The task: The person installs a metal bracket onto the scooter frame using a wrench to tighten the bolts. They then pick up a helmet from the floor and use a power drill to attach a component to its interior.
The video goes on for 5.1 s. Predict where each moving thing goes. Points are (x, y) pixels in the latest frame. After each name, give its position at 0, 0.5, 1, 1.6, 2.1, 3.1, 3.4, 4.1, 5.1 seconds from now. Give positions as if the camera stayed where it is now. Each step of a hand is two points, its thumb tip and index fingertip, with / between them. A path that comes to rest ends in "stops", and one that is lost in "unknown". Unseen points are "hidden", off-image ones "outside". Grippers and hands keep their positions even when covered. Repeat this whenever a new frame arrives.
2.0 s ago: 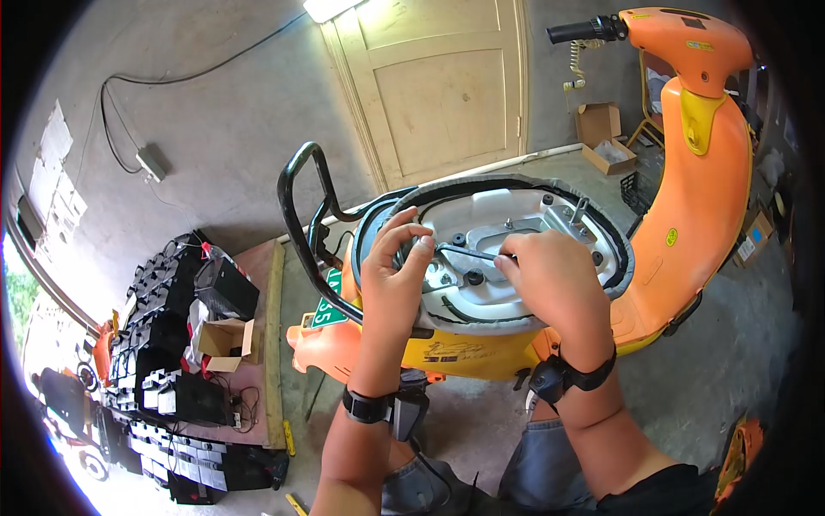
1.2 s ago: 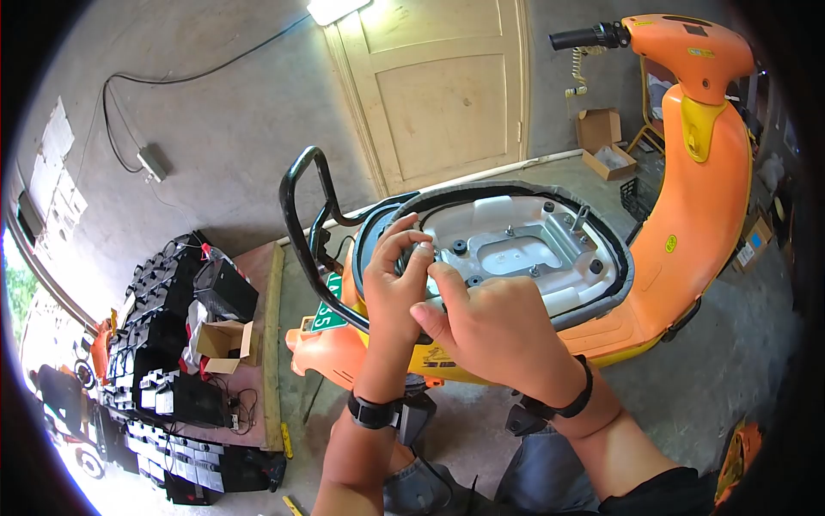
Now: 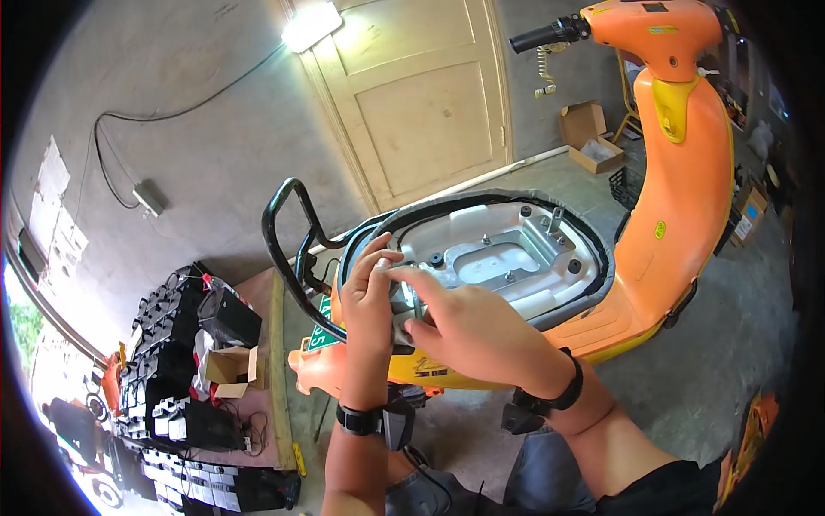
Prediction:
metal wrench: hidden (392, 292) (399, 282) (421, 272) (436, 250) (450, 251) (442, 251) (440, 250) (449, 270)
right hand: (416, 327)/(406, 278) (410, 315)/(414, 312) (407, 304)/(412, 299) (436, 273)/(439, 269) (470, 240)/(475, 233) (482, 227)/(483, 224) (472, 229)/(475, 222) (462, 240)/(469, 230) (482, 272)/(498, 274)

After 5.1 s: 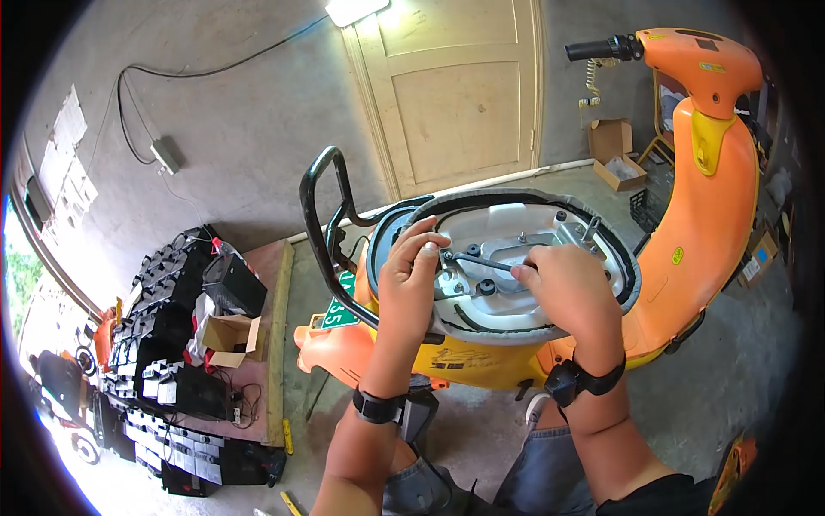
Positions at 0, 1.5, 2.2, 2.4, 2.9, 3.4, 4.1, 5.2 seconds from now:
metal wrench: (489, 263) (458, 293) (443, 285) (443, 280) (447, 279) (447, 277) (469, 230) (486, 252)
right hand: (523, 269)/(536, 274) (442, 312)/(464, 282) (450, 306)/(465, 306) (452, 301)/(463, 302) (461, 295)/(461, 297) (467, 284)/(460, 287) (506, 237)/(512, 238) (522, 240)/(529, 244)

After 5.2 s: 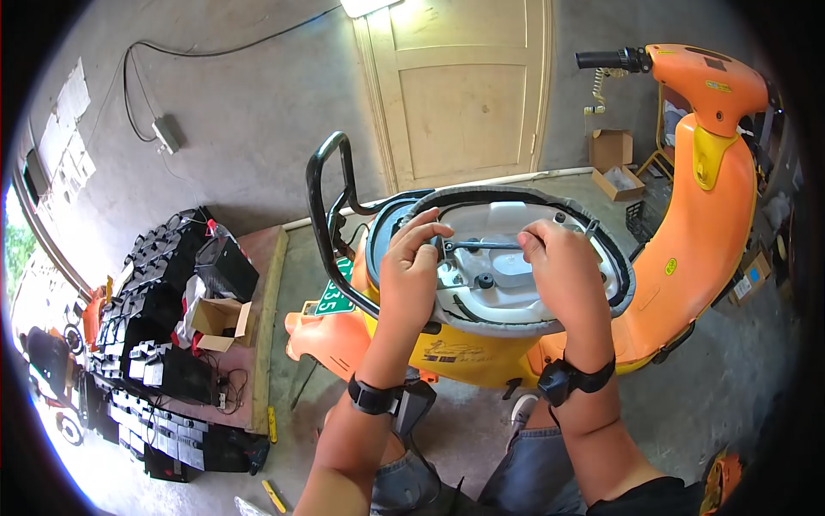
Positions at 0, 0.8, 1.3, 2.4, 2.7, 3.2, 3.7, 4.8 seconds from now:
metal wrench: (487, 245) (491, 249) (489, 252) (489, 258) (486, 258) (479, 250) (477, 250) (464, 263)
scooter seat with white plastic base: (514, 261) (514, 261) (514, 261) (514, 261) (518, 259) (506, 248) stops
left hand: (428, 250)/(446, 236) (427, 252)/(450, 235) (425, 251)/(447, 234) (446, 234)/(444, 229) (448, 236)/(445, 229) (440, 235)/(435, 225) (442, 236)/(441, 227) (438, 227)/(428, 229)
right hand: (524, 236)/(530, 240) (534, 247)/(539, 244) (517, 255)/(535, 262) (513, 244)/(535, 273) (506, 260)/(532, 280) (495, 258)/(517, 239) (494, 247)/(513, 259) (485, 284)/(504, 252)

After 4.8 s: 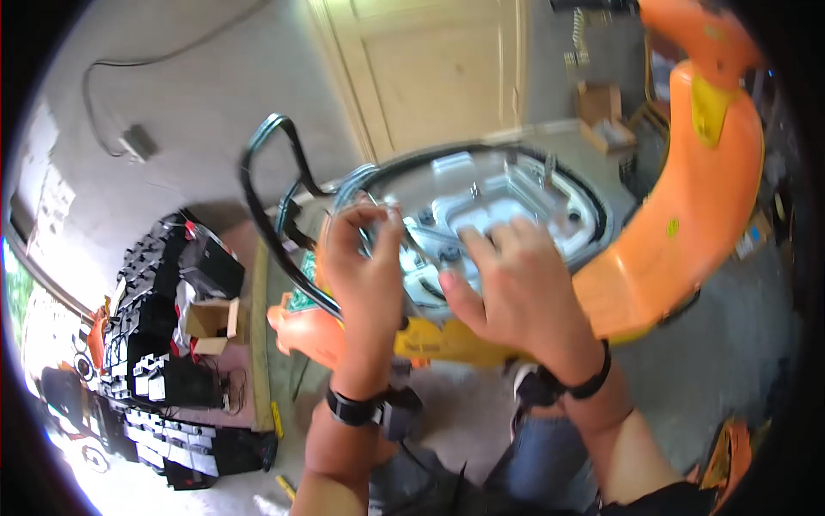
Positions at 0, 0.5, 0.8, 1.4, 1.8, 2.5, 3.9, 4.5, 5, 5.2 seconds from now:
metal wrench: (424, 254) (446, 243) (441, 242) (419, 245) (414, 260) (432, 253) (449, 217) (450, 227) stops
scooter seat with white plastic base: (482, 224) (495, 230) (479, 230) (464, 231) (474, 232) (486, 227) (503, 232) stops
left hand: (391, 213)/(379, 216) (388, 212)/(377, 211) (396, 217)/(386, 219) (394, 218)/(372, 234) (392, 219)/(366, 236) (394, 218)/(377, 226) stops
right hand: (450, 278)/(474, 235) (451, 264)/(470, 243) (459, 242)/(489, 261) (414, 257)/(455, 224) (402, 276)/(449, 245) (451, 277)/(458, 251) (487, 210)/(484, 209) (487, 220)/(497, 227) (472, 231)/(492, 242) (476, 232)/(486, 228)

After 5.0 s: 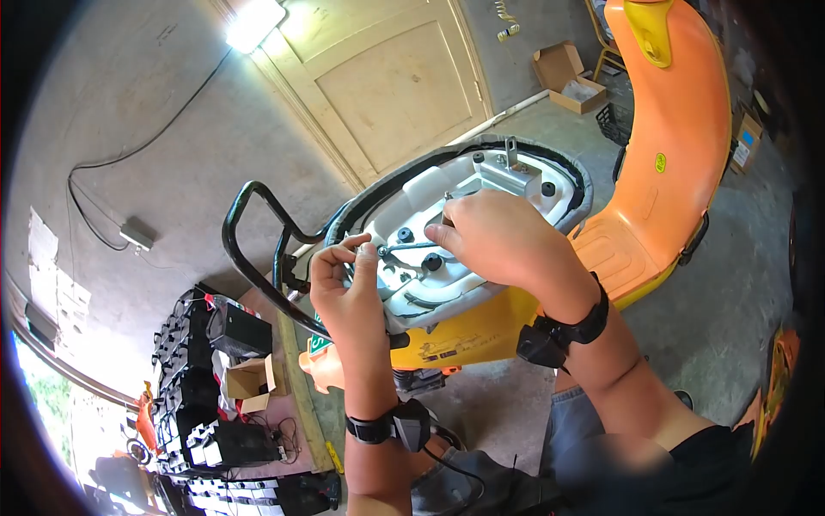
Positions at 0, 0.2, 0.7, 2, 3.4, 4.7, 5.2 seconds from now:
scooter seat with white plastic base: (465, 226) (464, 226) (465, 227) (465, 226) (428, 237) (362, 251) (360, 238)
left hand: (367, 248)/(354, 258) (364, 248)/(353, 257) (366, 247)/(354, 258) (368, 249)/(355, 260) (362, 247)/(352, 262) (354, 267)/(355, 258) (341, 245)/(346, 254)
right hand: (437, 235)/(463, 239) (442, 234)/(454, 227) (442, 214)/(449, 216) (455, 227)/(441, 226) (390, 294)/(421, 241) (415, 260)/(421, 257) (395, 263)/(413, 222)

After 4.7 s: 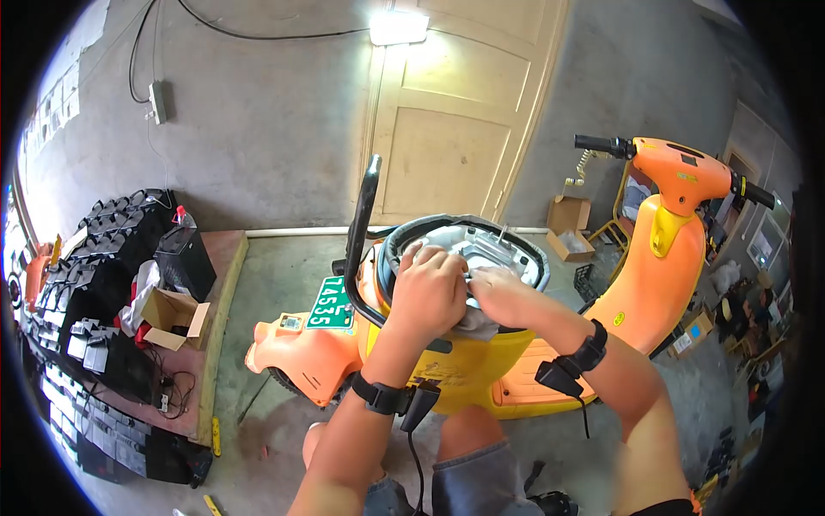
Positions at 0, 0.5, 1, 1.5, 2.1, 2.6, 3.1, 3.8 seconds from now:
scooter seat with white plastic base: (470, 267) (475, 258) (487, 266) (491, 268) (486, 268) (482, 267) (478, 267) (480, 274)
left hand: (456, 274)/(460, 269) (462, 254)/(452, 262) (461, 242)/(449, 262) (459, 240)/(445, 256) (456, 243)/(447, 263) (459, 243)/(448, 263) stops
right hand: (474, 295)/(472, 295) (463, 289)/(476, 269) (470, 285)/(476, 291) (473, 282)/(475, 289) (452, 335)/(479, 272) (453, 332)/(475, 283) (442, 338)/(494, 318) (453, 329)/(487, 320)

